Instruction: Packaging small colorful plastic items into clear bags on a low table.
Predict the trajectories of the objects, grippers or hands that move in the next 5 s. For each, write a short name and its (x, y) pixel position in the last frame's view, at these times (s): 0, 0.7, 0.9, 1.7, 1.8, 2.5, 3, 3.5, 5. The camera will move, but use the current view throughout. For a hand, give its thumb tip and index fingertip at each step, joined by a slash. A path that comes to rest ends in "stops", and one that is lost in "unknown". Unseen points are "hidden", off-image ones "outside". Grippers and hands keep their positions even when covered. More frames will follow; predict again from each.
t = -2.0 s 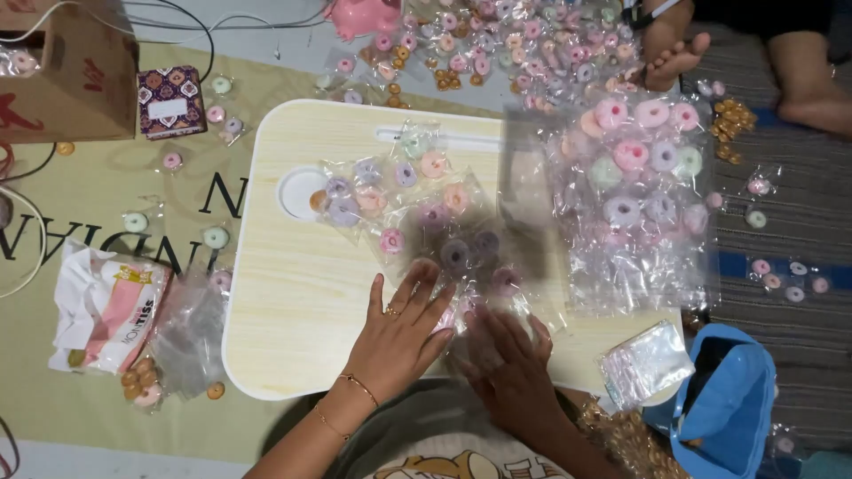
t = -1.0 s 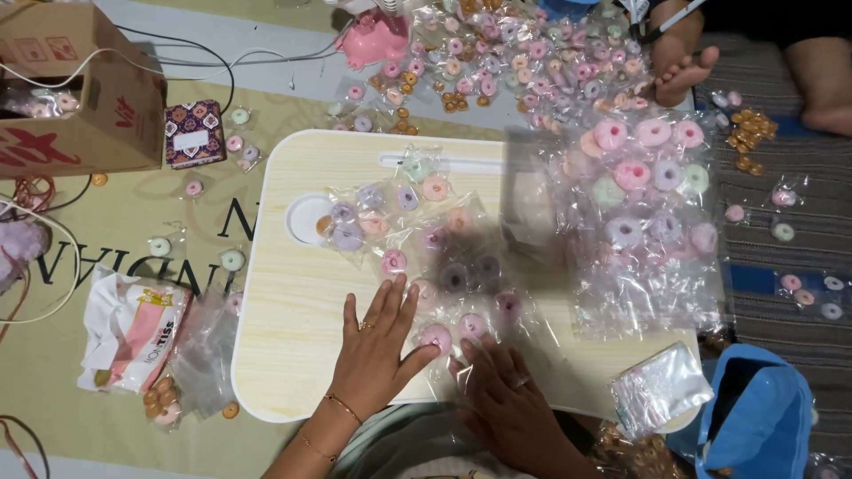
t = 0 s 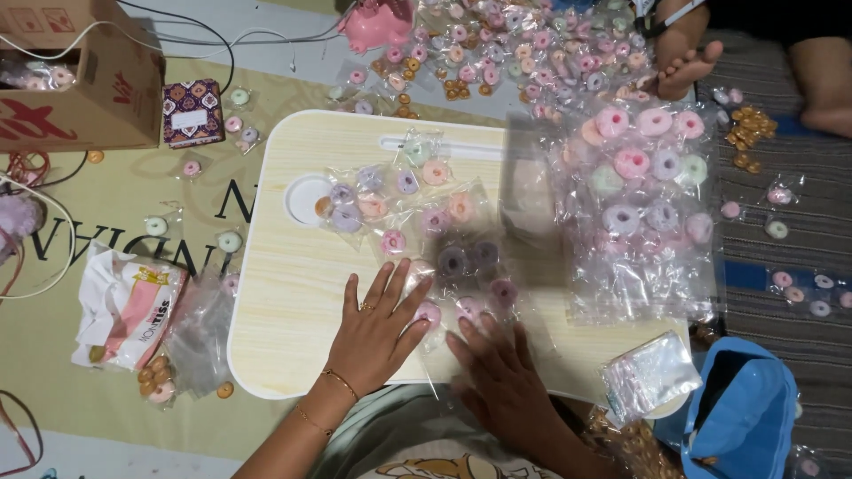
clear bag filled with nine pastel rings: (463, 282) (455, 268) (457, 270) (439, 291) (449, 308) (442, 320) (443, 326) (440, 332) (680, 174)
left hand: (426, 327)/(426, 278) (440, 324)/(442, 279) (451, 329)/(451, 282) (414, 393)/(425, 389) (411, 401)/(416, 397) (410, 387)/(422, 372) (405, 408)/(394, 322) (401, 421)/(390, 318) (608, 251)/(611, 193)
right hand: (455, 390)/(453, 338) (473, 372)/(499, 317) (473, 378)/(498, 321) (509, 355)/(520, 318) (517, 381)/(519, 345) (501, 378)/(494, 361) (501, 396)/(494, 327) (504, 408)/(496, 307) (725, 183)/(720, 165)

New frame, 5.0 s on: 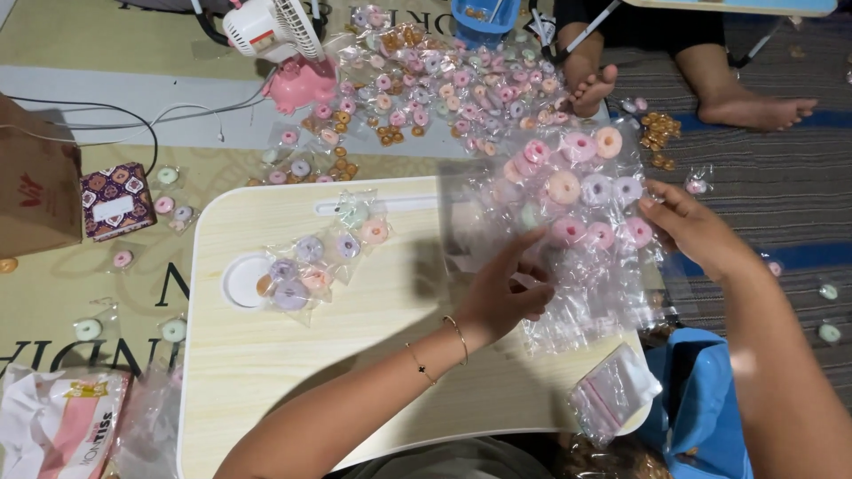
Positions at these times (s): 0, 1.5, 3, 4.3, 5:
clear bag filled with nine pastel rings: (596, 220) (580, 237) stops
large clear plastic bag: hidden (453, 256) (446, 292) (455, 314) (472, 337)
left hand: (548, 295)/(542, 235) (427, 310)/(427, 305) (415, 385)/(412, 372) (388, 373)/(406, 344) (413, 422)/(402, 418)
right hand: (644, 205)/(636, 187) (464, 328)/(464, 302) (443, 385)/(441, 353) outside/(620, 466) (548, 460)/(560, 462)

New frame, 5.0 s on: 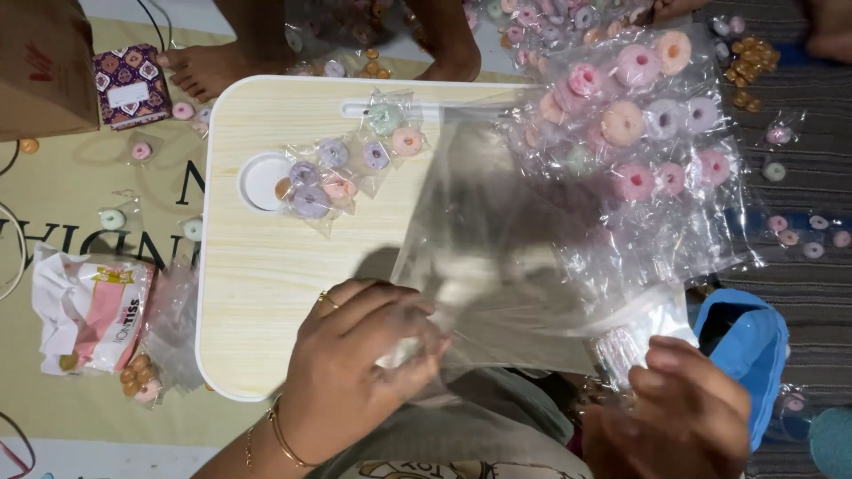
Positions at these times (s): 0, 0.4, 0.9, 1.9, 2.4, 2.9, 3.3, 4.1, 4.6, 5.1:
large clear plastic bag: (513, 259) (571, 294) (456, 298) (404, 281) (402, 278) (409, 282) (424, 293) (410, 276) (392, 293) (402, 285)
wrapped peach ring: (406, 141) (406, 141) (406, 141) (408, 135) (455, 195) (561, 318) hidden hidden hidden hidden
left hand: (439, 338)/(428, 331) (444, 301)/(444, 265) (370, 244)/(352, 210) (475, 341)/(472, 284) (474, 333)/(474, 285) (466, 312)/(475, 268) (495, 332)/(494, 274) (457, 378)/(471, 328) (446, 398)/(477, 374) (407, 374)/(426, 332)
right hand: (578, 396)/(593, 399) (664, 353)/(667, 336) (545, 303)/(509, 284) (419, 130)/(429, 86) (434, 212)/(436, 169) (559, 336)/(558, 293) (509, 337)/(515, 309) (473, 353)/(464, 310) (439, 315)/(436, 274) (425, 338)/(420, 293)

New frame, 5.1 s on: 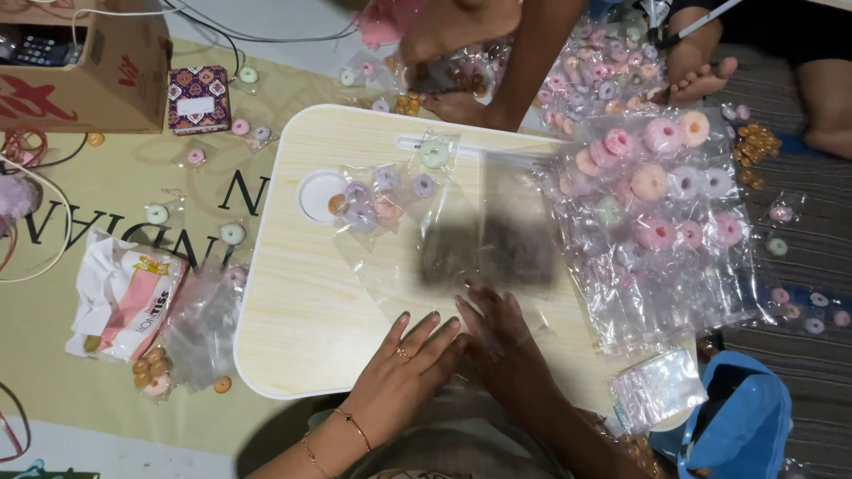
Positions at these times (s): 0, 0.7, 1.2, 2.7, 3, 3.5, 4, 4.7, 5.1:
large clear plastic bag: (442, 295) (441, 302) (454, 315) (454, 318) (458, 321) (453, 321) (473, 317) (458, 301) (458, 301)
wrapped peach ring: hidden hidden (461, 323) hidden hidden hidden (453, 224) stops
wrapped mint green ring: (434, 153) (434, 153) (434, 153) (434, 153) (434, 153) (434, 153) (434, 153) (441, 151) (468, 225)
left hand: (440, 382)/(463, 341) (471, 427)/(500, 387) (431, 346)/(407, 282) (429, 340)/(404, 282) (430, 337)/(405, 283) (433, 326)/(419, 272) (448, 309)/(433, 249) (388, 314)/(383, 268) (437, 279)/(421, 225)
right hand: (457, 349)/(459, 304) (454, 308)/(450, 269) (460, 354)/(455, 320) (419, 339)/(425, 278) (429, 333)/(434, 264) (425, 336)/(435, 272) (540, 432)/(512, 413) (450, 131)/(475, 159) (487, 220)/(495, 211)

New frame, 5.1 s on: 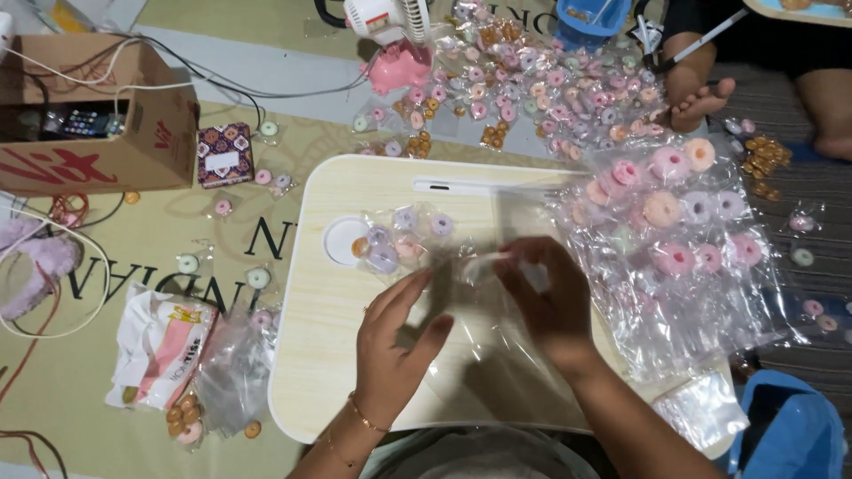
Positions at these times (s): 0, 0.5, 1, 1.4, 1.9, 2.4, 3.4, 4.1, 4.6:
large clear plastic bag: (466, 339) (466, 339) (490, 326) (503, 331) (489, 332) (480, 344) (462, 333) (460, 349) (469, 346)
wrapped mint green ring: (479, 269) (561, 361) (677, 417) (611, 432) (528, 366) (470, 362) (427, 302) (419, 314) (426, 308)
left hand: (456, 325)/(437, 274) (547, 341)/(557, 331) (558, 422)/(547, 344) (556, 394)/(569, 353) (457, 350)/(429, 295) (449, 367)/(413, 306) (490, 437)/(489, 458) (458, 397)/(454, 385) (428, 354)/(414, 301)
right hand: (498, 265)/(505, 255) (594, 346)/(580, 345) (700, 397)/(716, 379) (619, 417)/(607, 397) (540, 414)/(532, 376) (476, 397)/(462, 367) (445, 357)/(434, 316) (447, 370)/(435, 335) (443, 360)/(440, 328)

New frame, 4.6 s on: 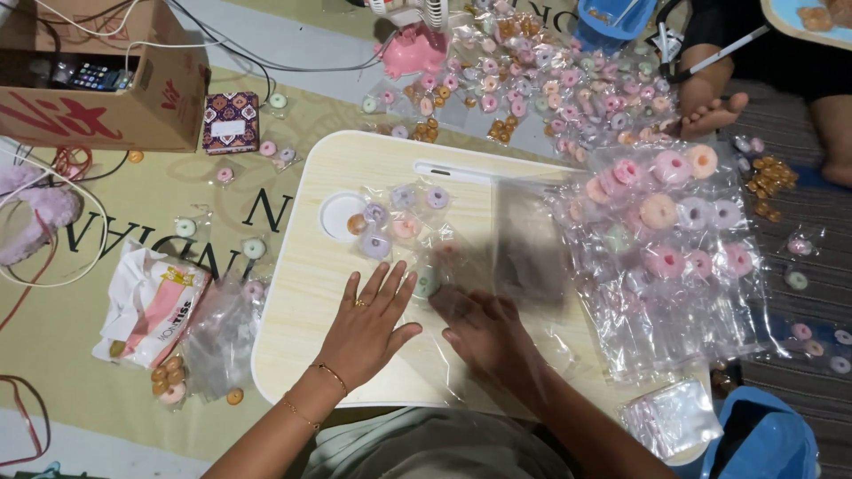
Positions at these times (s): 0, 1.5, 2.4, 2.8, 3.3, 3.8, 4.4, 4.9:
large clear plastic bag: (463, 323) (468, 307) (490, 295) (485, 305) (478, 307) (469, 310) (487, 301) (490, 303)
wrapped mint green ring: (425, 283) (445, 267) stops
small wrapped lavender ring: (437, 197) (436, 197) (580, 347) (602, 373) (465, 174) (472, 189) stops
larger wrapped lavender ring: (375, 243) (375, 243) (375, 243) (375, 243) (375, 243) (376, 258) (635, 373) (555, 367)
left hand: (422, 327)/(414, 274) (452, 390)/(454, 336) (548, 417)/(541, 343) (541, 417)/(549, 357) (535, 411)/(541, 363) (529, 418)/(535, 379) (530, 397)/(530, 367) (541, 388)/(537, 365)
right hand: (437, 333)/(437, 302) (439, 220)/(433, 188) (640, 352)/(584, 327) (636, 361)/(600, 346) (463, 188)/(471, 152) (375, 274)/(378, 248) (658, 378)/(629, 356) (563, 414)/(562, 379)

